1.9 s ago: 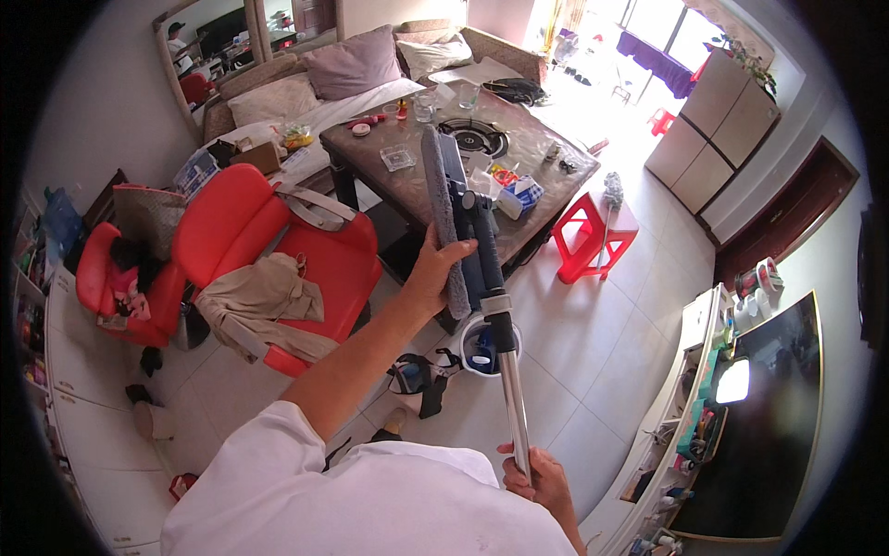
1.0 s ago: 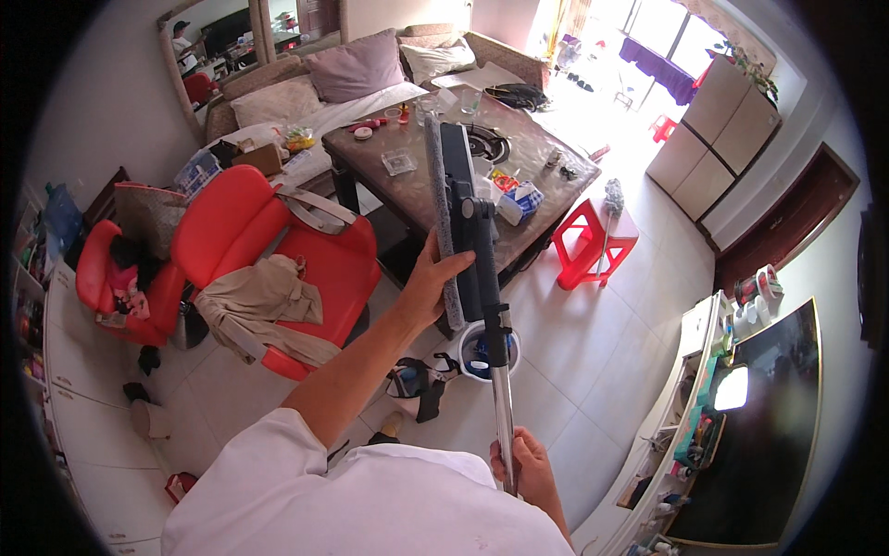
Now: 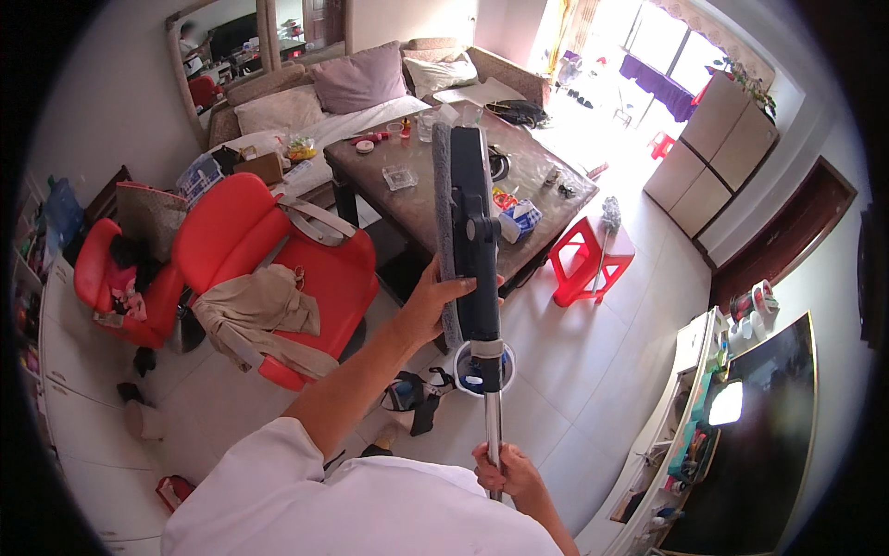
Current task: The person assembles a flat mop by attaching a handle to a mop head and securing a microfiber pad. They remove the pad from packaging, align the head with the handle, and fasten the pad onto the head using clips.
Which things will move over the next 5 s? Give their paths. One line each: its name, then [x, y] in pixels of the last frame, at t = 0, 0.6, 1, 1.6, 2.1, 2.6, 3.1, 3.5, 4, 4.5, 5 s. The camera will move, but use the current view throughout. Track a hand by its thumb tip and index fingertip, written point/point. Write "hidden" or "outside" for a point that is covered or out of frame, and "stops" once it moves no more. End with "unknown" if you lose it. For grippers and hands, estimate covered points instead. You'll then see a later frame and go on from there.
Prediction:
flat mop head with gray pad: [467, 229] [453, 235] [446, 243] [451, 244] [452, 252] [459, 246] [455, 233] [457, 234] [495, 222] [472, 227] [480, 232]
metal mop handle: [493, 431] [489, 427] [475, 437] [484, 431] [488, 413] [509, 410] [482, 410] [486, 421] [497, 414] [484, 423] [477, 428]
left hand: [476, 281]/[480, 256] [459, 288]/[465, 266] [457, 292]/[463, 275] [457, 296]/[458, 282] [457, 292]/[444, 262] [466, 293]/[453, 260] [474, 301]/[465, 273] [475, 306]/[472, 289] [463, 280]/[449, 263] [475, 279]/[479, 279] [472, 263]/[473, 293]
right hand: [508, 444]/[476, 454] [495, 442]/[472, 451] [492, 444]/[466, 457] [491, 434]/[473, 434] [485, 421]/[478, 420] [502, 410]/[499, 405] [488, 410]/[466, 411] [496, 408]/[477, 412] [503, 407]/[488, 404] [491, 416]/[474, 415] [489, 419]/[460, 430]

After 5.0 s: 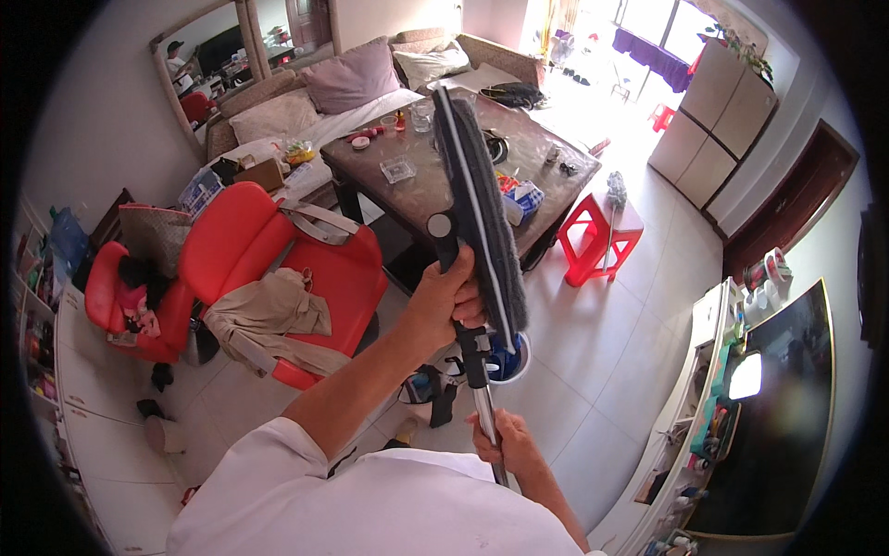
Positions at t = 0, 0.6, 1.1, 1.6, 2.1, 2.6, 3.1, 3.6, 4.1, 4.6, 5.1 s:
flat mop head with gray pad: [472, 215] [479, 229] [485, 236] [483, 238] [486, 234] [489, 244] [478, 240] [470, 238] [466, 238] [485, 261] [488, 264]
metal mop handle: [486, 417] [491, 423] [491, 423] [490, 424] [489, 422] [492, 427] [489, 424] [494, 424] [490, 425] [495, 447] [494, 447]
left hand: [464, 247]/[469, 278] [468, 256]/[472, 287] [481, 268]/[481, 292] [473, 269]/[474, 298] [478, 267]/[478, 295] [491, 284]/[490, 311] [476, 275]/[477, 298] [474, 267]/[475, 290] [475, 269]/[475, 293] [501, 295]/[492, 319] [505, 299]/[495, 318]
right hand: [498, 407]/[470, 419] [504, 404]/[471, 424] [502, 408]/[472, 420] [496, 414]/[474, 421] [503, 408]/[471, 423] [502, 417]/[475, 424] [496, 415]/[471, 419] [503, 407]/[475, 412] [494, 412]/[472, 412] [472, 387]/[486, 373] [473, 385]/[497, 361]

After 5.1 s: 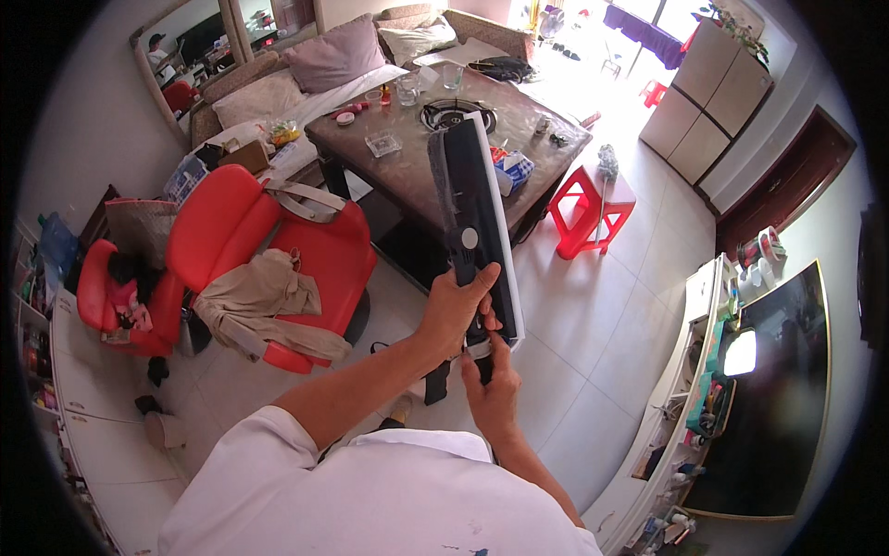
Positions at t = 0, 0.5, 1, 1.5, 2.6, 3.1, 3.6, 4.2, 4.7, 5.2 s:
flat mop head with gray pad: [476, 232] [468, 236] [465, 235] [469, 233] [474, 233] [479, 237] [482, 240] [473, 232] [501, 229] [499, 219]
left hand: [496, 268]/[485, 288] [489, 271]/[481, 294] [488, 269]/[482, 296] [484, 270]/[480, 299] [485, 273]/[483, 299] [477, 280]/[494, 302] [451, 261]/[486, 286] [484, 312]/[469, 273] [494, 319]/[478, 269] [497, 309]/[471, 257]
right hand: [465, 360]/[489, 334] [490, 351]/[469, 350] [501, 348]/[472, 353] [499, 358]/[478, 346] [470, 371]/[480, 347] [476, 367]/[482, 349] [474, 369]/[492, 343] [500, 339]/[492, 335] [527, 334]/[507, 341] [520, 325]/[504, 333]

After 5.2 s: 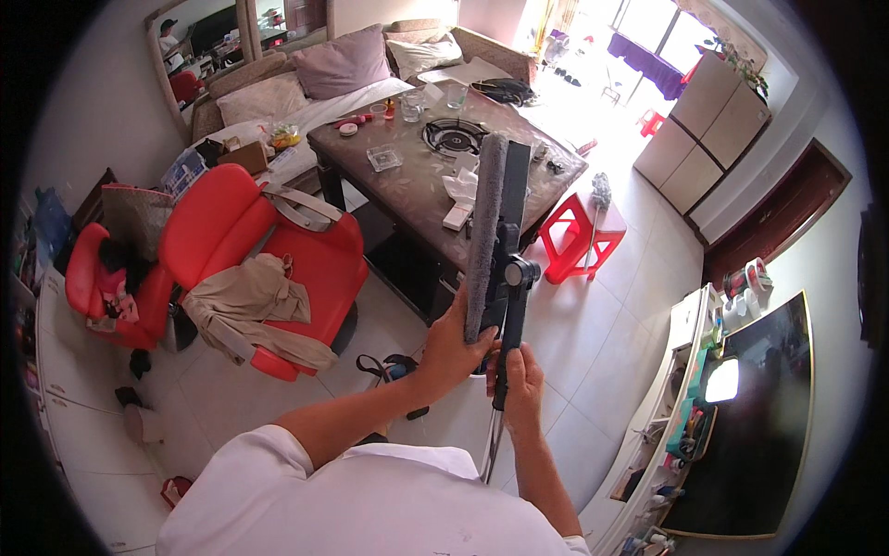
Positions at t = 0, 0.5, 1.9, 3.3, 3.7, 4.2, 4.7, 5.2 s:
flat mop head with gray pad: [499, 246] [508, 234] [413, 284] [412, 295] [407, 295] [412, 288] [420, 288] [414, 303]
metal mop handle: [495, 436] [504, 435] [529, 478] [501, 468] [496, 465] [493, 465] [501, 426] [488, 408]
left hand: [491, 331]/[469, 280] [509, 326]/[480, 269] [387, 298]/[440, 312] [402, 334]/[437, 322] [407, 331]/[433, 337] [404, 325]/[429, 323] [412, 301]/[431, 302] [412, 289]/[431, 306]
right hand: [513, 348]/[497, 354] [534, 335]/[510, 349] [477, 349]/[468, 373] [467, 377]/[460, 389] [463, 386]/[459, 393] [459, 393]/[450, 382] [466, 361]/[469, 347] [470, 333]/[463, 312]

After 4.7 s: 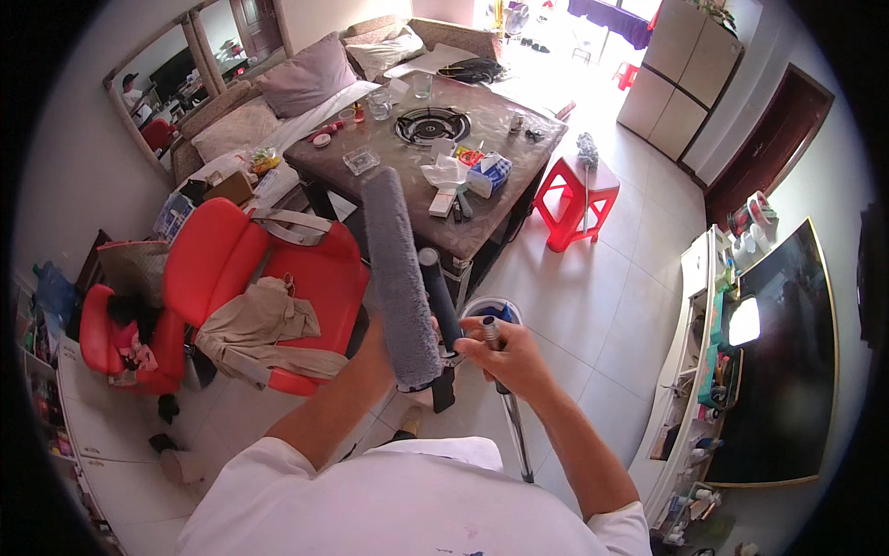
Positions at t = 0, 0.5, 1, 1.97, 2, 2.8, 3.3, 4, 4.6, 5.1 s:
flat mop head with gray pad: [406, 281] [403, 297] [410, 293] [441, 258] [440, 253] [430, 299] [453, 363] [450, 389] [447, 384] [452, 380]
metal mop handle: [510, 407] [491, 391] [498, 390] [500, 379] [505, 374] [504, 329] [513, 363] [515, 391] [511, 386] [524, 386]
left hand: [400, 295]/[420, 292] [399, 284]/[421, 297] [407, 266]/[431, 285] [432, 304]/[408, 260] [435, 306]/[410, 260] [429, 241]/[422, 231] [469, 301]/[468, 290] [474, 338]/[473, 336] [469, 332]/[457, 311] [474, 330]/[476, 322]
right hand: [462, 346]/[465, 332] [460, 317]/[450, 298] [455, 323]/[451, 296] [465, 295]/[468, 295] [467, 289]/[469, 290] [457, 264]/[460, 247] [465, 280]/[473, 287] [468, 322]/[474, 323] [464, 318]/[466, 311] [466, 311]/[474, 308]

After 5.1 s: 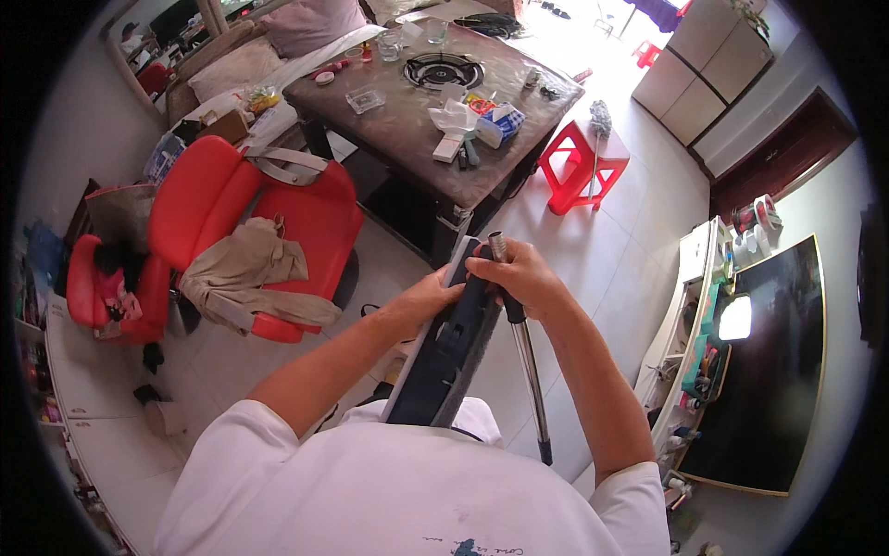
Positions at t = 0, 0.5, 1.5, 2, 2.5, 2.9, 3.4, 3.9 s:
flat mop head with gray pad: [447, 338] [448, 317] [446, 329] [424, 315] [480, 358] [472, 341] [470, 331] [491, 218]
metal mop handle: [525, 350] [526, 339] [569, 296] [573, 361] [494, 286] [482, 278] [416, 253] [421, 253]
left hand: [477, 285]/[477, 275] [470, 338]/[441, 274] [433, 336]/[448, 314] [412, 317]/[424, 293] [458, 364]/[482, 342] [458, 343]/[471, 325] [432, 272]/[447, 249] [451, 244]/[457, 204]
right hand: [470, 262]/[477, 260] [484, 245]/[494, 249] [552, 309]/[531, 292] [534, 299]/[529, 300] [501, 201]/[488, 208] [508, 238]/[494, 243] [499, 339]/[508, 325] [505, 242]/[498, 253]

